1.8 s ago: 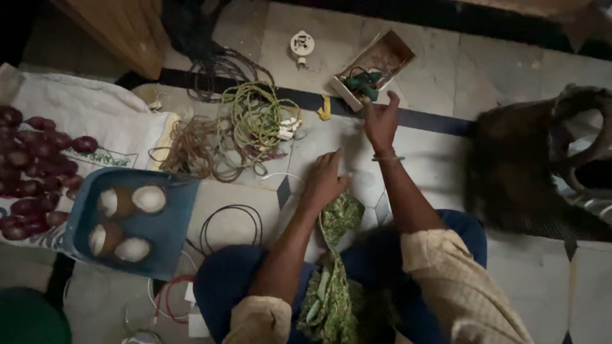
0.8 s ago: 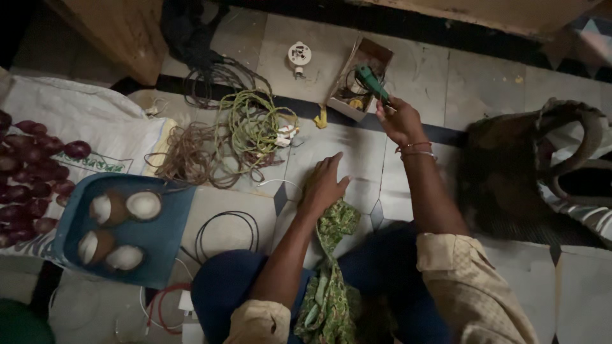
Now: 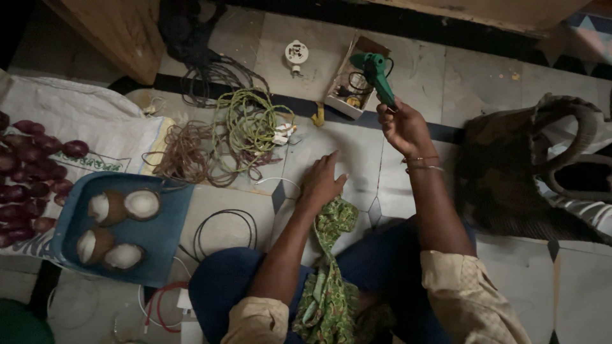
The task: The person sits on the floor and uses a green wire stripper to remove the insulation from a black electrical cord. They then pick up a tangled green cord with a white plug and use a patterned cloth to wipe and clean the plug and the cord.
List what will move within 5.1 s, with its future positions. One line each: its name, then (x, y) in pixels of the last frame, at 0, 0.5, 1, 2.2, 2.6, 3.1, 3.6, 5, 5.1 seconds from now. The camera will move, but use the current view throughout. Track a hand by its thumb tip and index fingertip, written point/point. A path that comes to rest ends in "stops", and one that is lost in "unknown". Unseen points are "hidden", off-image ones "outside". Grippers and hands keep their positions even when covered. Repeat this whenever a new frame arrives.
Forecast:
green glue gun with black cord: (376, 74) (346, 122) (331, 144) (328, 150) (319, 149) (319, 152) (335, 180) (307, 140) (303, 137)
left hand: (345, 177)/(335, 151) (326, 144)/(330, 139) (311, 137)/(328, 139) (317, 142)/(325, 143) (308, 139)/(314, 141) (307, 142)/(313, 144) (332, 164)/(341, 170) (292, 136)/(296, 133) (292, 138)/(291, 133)
right hand: (398, 99)/(386, 98) (379, 139)/(371, 128) (360, 162)/(357, 149) (350, 175)/(347, 159) (341, 179)/(346, 155) (338, 181)/(340, 158) (354, 162)/(368, 128) (404, 138)/(414, 117) (414, 138)/(431, 119)

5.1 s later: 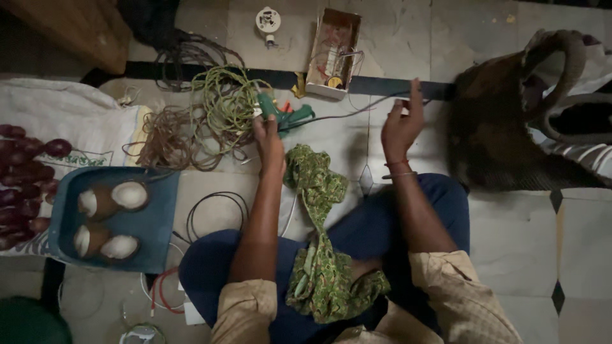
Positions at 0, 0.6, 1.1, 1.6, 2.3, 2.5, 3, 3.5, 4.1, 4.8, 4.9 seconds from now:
green glue gun with black cord: (281, 116) (255, 101) (245, 101) (304, 141) (306, 144) (306, 143) (302, 140) (300, 126) (302, 132) stops
left hand: (271, 118)/(270, 113) (247, 120)/(247, 114) (231, 116)/(241, 111) (291, 122)/(298, 125) (294, 130)/(297, 135) (294, 128)/(297, 133) (292, 121)/(294, 132) (285, 116)/(293, 120) stops
right hand: (398, 103)/(414, 79) (377, 104)/(376, 117) (384, 111)/(399, 120) (350, 122)/(341, 126) (326, 137)/(311, 146) (330, 137)/(307, 150) (325, 141)/(313, 154) (316, 163)/(306, 140) (324, 140)/(322, 142) (340, 120)/(338, 121) (339, 122)/(336, 124)

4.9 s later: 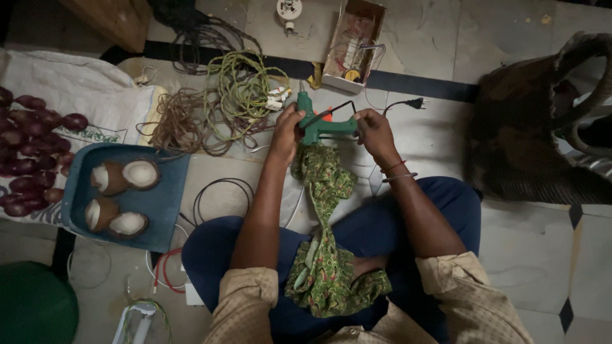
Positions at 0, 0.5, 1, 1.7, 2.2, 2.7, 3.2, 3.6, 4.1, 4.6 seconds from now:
green glue gun with black cord: (317, 125) (315, 101) (323, 115) (339, 115) (315, 87) (329, 115) (349, 123) (334, 100) (344, 108) (372, 76)
left hand: (302, 112)/(309, 109) (304, 110)/(296, 103) (318, 122)/(308, 112) (323, 125)/(317, 117) (307, 111)/(291, 110) (316, 126)/(305, 115) (323, 134)/(325, 120) (319, 118)/(307, 115) (327, 127)/(323, 113) (332, 133)/(318, 96)
right hand: (356, 118)/(354, 120) (334, 139)/(332, 141) (354, 113)/(356, 112) (359, 115)/(355, 116) (334, 126)/(334, 129) (353, 113)/(359, 109) (373, 100)/(368, 101) (339, 124)/(329, 120) (364, 107)/(343, 108) (371, 73)/(375, 78)

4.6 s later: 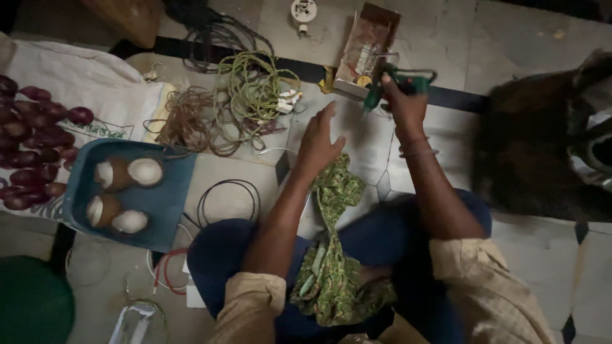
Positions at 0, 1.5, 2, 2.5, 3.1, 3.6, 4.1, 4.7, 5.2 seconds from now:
green glue gun with black cord: (392, 84) (388, 39) stops
small open cardboard box: (366, 52) (379, 38) (399, 20) (394, 42) stops
tangled green cord with white plug: (253, 89) (253, 89) (253, 89) (253, 89) (253, 89) (267, 66) (275, 76) stops
small reddish-brown wire bundle: (258, 125) (258, 125) (258, 125) (258, 125) (258, 125) (258, 125) (258, 125) (271, 119) (280, 110)
left hand: (344, 139)/(332, 101) (348, 143)/(335, 107) (347, 145)/(333, 109) (330, 138)/(327, 120) (304, 121)/(298, 111) (255, 96)/(246, 84) (279, 114)/(265, 111) (281, 121)/(276, 115) (272, 105)/(272, 109)
right hand: (386, 79)/(390, 85) (361, 101)/(367, 79) (379, 91)/(394, 55) (359, 154)/(360, 126) (340, 183)/(340, 141) (341, 182)/(342, 142) stops

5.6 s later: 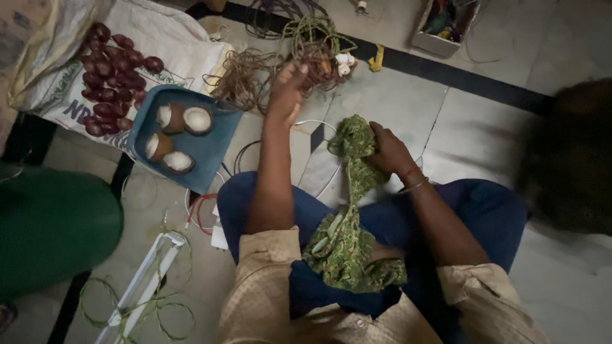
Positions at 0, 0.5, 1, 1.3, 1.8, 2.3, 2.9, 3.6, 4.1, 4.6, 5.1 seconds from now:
tangled green cord with white plug: (316, 40) (316, 40) (316, 40) (316, 40) (316, 40) (316, 40) (316, 40) (316, 40) (316, 40) (318, 39) outside
small reddish-brown wire bundle: (319, 72) (329, 95) (355, 115) (363, 119) (355, 104) (334, 87) (194, 71) (277, 112) (319, 133) stops
left hand: (305, 65)/(306, 66) (310, 91)/(312, 92) (352, 121)/(358, 114) (356, 119)/(360, 119) (338, 100)/(342, 100) (317, 91)/(319, 85) (199, 90)/(195, 86) (306, 109)/(302, 103) (317, 82)/(295, 62) (312, 63)/(297, 60) (310, 30)/(311, 36)
right hand: (364, 158)/(371, 122) (379, 132)/(384, 115) (363, 134)/(369, 99) (377, 118)/(384, 99) (392, 109)/(396, 108) (389, 111)/(394, 109) (383, 113)/(393, 112) (365, 131)/(376, 122) (360, 136)/(372, 119) (358, 137)/(371, 121) (355, 140)/(368, 122)

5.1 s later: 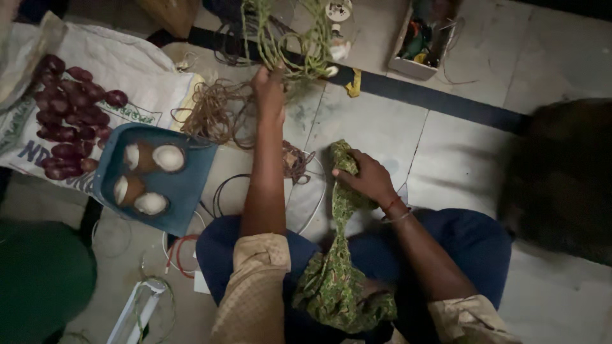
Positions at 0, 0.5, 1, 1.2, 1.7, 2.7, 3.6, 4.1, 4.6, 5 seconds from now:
tangled green cord with white plug: (290, 36) (313, 45) (354, 73) (347, 97) (325, 100) (328, 108) (333, 114) (347, 124) (346, 123) (335, 134)
left hand: (282, 64)/(283, 70) (293, 71)/(294, 65) (319, 91)/(321, 88) (318, 118)/(319, 116) (299, 118)/(299, 118) (301, 120)/(296, 115) (290, 119)/(286, 113) (311, 125)/(310, 117) (320, 130)/(316, 120) (313, 136)/(296, 114)
right hand: (334, 172)/(346, 152) (333, 174)/(349, 152) (358, 146)/(391, 118) (341, 159)/(362, 129) (358, 142)/(371, 130) (367, 144)/(381, 125) (402, 126)/(409, 120) (378, 132)/(378, 127) (356, 149)/(360, 146) (353, 152)/(356, 150)

